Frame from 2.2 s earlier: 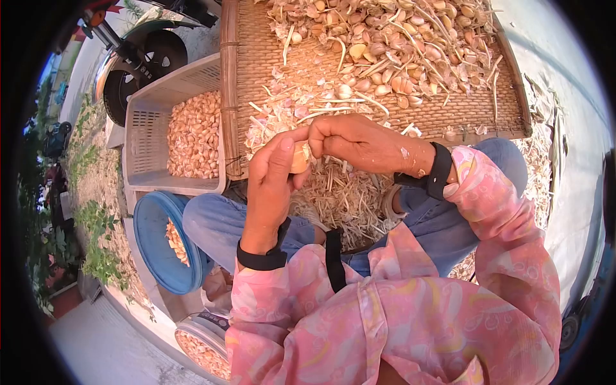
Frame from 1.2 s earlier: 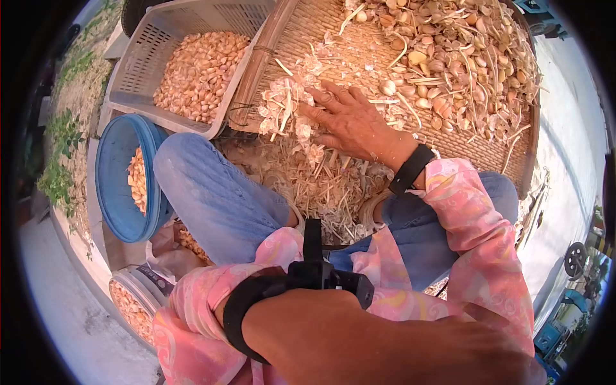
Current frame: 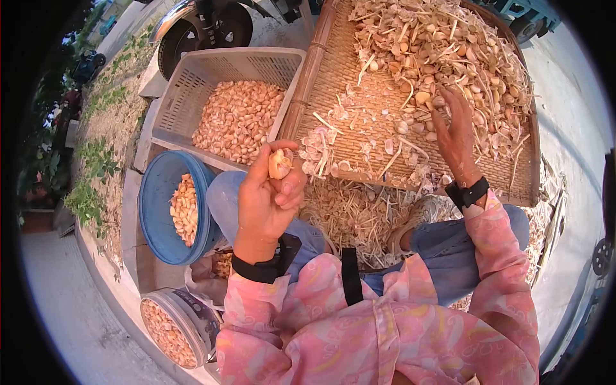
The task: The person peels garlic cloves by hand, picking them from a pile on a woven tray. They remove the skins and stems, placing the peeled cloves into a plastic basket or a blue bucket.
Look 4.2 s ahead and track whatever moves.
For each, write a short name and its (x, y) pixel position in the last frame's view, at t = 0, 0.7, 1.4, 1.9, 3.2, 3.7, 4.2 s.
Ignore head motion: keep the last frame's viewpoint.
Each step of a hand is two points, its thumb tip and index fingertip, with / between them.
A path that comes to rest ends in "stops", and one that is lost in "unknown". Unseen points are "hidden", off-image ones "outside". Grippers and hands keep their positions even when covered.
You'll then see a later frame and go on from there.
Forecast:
small pale garlic clove: hidden hidden hidden hidden hidden (378, 99) (354, 103)
left hand: (263, 147)/(293, 143) (184, 225)/(181, 224) (363, 126)/(366, 120) (353, 128)/(361, 114) (394, 123)/(396, 112) (380, 100)/(376, 100) (349, 96)/(354, 98)
right hand: (436, 112)/(445, 92) (385, 95)/(386, 74) (407, 129)/(408, 127) (394, 136)/(395, 128) (574, 290)/(567, 286) (603, 256)/(592, 252) (496, 113)/(478, 95)

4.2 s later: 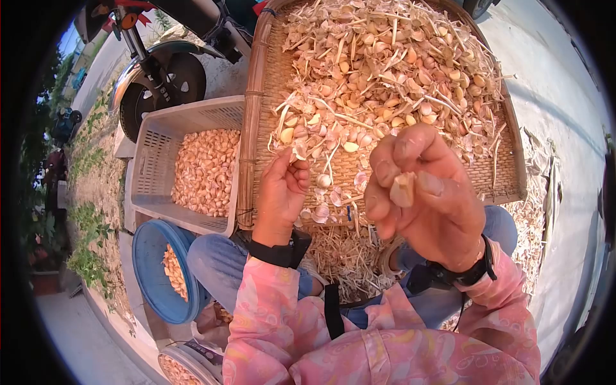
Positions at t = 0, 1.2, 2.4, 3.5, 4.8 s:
pinkish white garlic clove: hidden hidden (292, 194) hidden (318, 220)
left hand: (286, 150)/(292, 151) outside (273, 177)/(269, 168) (277, 200)/(287, 185) (306, 230)/(307, 224)
right hand: (430, 176)/(401, 153) (242, 177)/(256, 181) (305, 194)/(293, 185) unknown

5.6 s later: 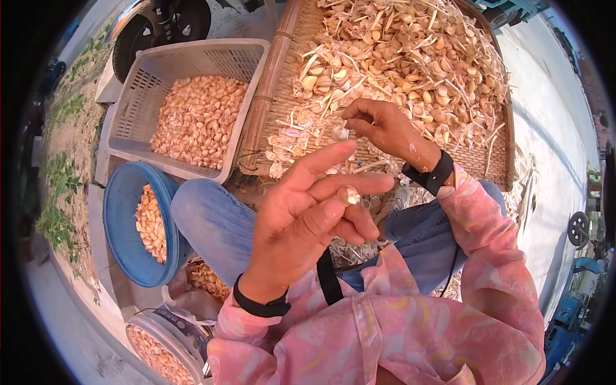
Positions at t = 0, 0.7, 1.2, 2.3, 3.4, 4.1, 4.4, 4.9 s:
pinkish white garlic clove: (349, 196) (322, 154) (309, 134) hidden hidden hidden hidden hidden
left hand: (341, 197)/(350, 147) (453, 286)/(475, 166) (304, 131)/(301, 110) (330, 118)/(327, 109) (230, 84)/(226, 79) (321, 112)/(315, 108) (345, 116)/(344, 112) (264, 96)/(264, 83)
right hand: (351, 124)/(349, 120) (355, 111)/(352, 102) (338, 110)/(337, 99) (349, 109)/(350, 105) (364, 130)/(367, 130) (361, 110)/(358, 102) (356, 120)/(359, 115) (372, 166)/(384, 160)

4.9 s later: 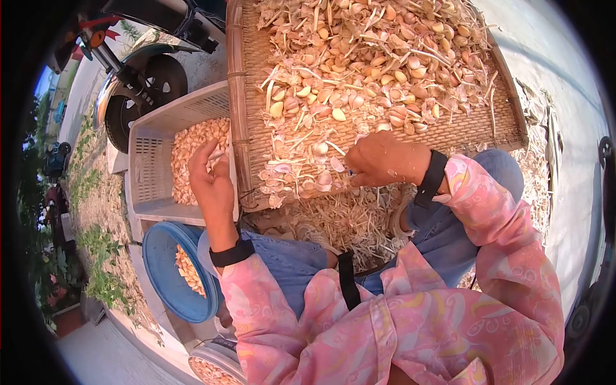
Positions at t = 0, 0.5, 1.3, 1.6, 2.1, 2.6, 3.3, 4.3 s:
slender cream garlic clove: hidden hidden hidden hidden (290, 121) (274, 160) hidden (141, 179)
slender cream garlic clove: hidden hidden hidden hidden (324, 93) (276, 180) hidden hidden
left hand: (227, 151)/(224, 138) (321, 120)/(317, 113) (258, 141)/(268, 131) (299, 125)/(291, 117) (286, 119)/(291, 108) (263, 165)/(271, 144) outside (141, 194)/(137, 176)
right hand: (356, 174)/(367, 163) (351, 140)/(359, 135) (324, 110)/(321, 103) (324, 93)/(320, 90) (332, 87)/(315, 85) (312, 107)/(307, 108) (309, 111)/(304, 100) (314, 102)/(305, 97)

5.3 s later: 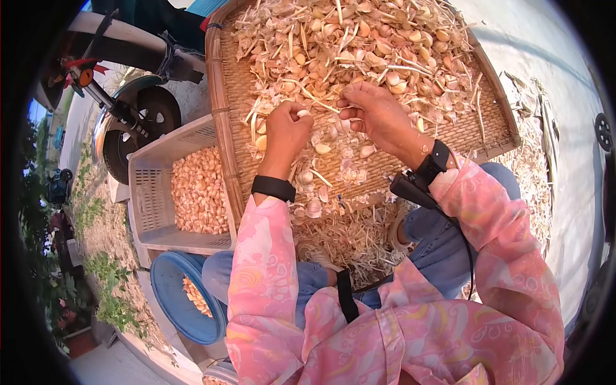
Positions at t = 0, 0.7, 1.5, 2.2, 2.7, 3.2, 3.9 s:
small white garlic clove: (304, 114) (299, 168) hidden hidden hidden hidden hidden
left hand: (310, 115)/(303, 109) (286, 174)/(287, 163) (186, 194)/(183, 182) (312, 181)/(307, 172) (306, 181)/(298, 168) (296, 184)/(292, 167) (304, 186)/(302, 175)
right hand: (347, 92)/(344, 97) (304, 145)/(310, 148) (313, 182)/(299, 181) (321, 175)/(320, 170) (306, 174)/(308, 170) (301, 166)/(309, 172) (307, 157)/(321, 157)

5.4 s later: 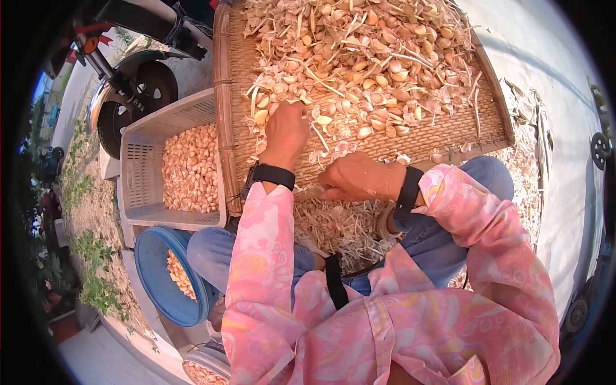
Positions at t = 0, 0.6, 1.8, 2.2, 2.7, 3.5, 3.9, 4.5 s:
pale yellow garlic clove: (323, 120) (287, 144) (272, 151) hidden hidden hidden hidden hidden
left hand: (297, 119)/(301, 110) (278, 146)/(285, 132) (264, 130)/(273, 129) (144, 259)/(151, 254) (136, 296)/(140, 285) (308, 118)/(299, 106) (298, 121)/(289, 111) (277, 121)/(280, 117)
right hand: (327, 192)/(335, 181) (317, 127)/(317, 116) (303, 107)/(300, 97) (272, 141)/(268, 135) (240, 277)/(233, 273) (321, 154)/(320, 152) (325, 122)/(322, 112) (310, 141)/(317, 142)

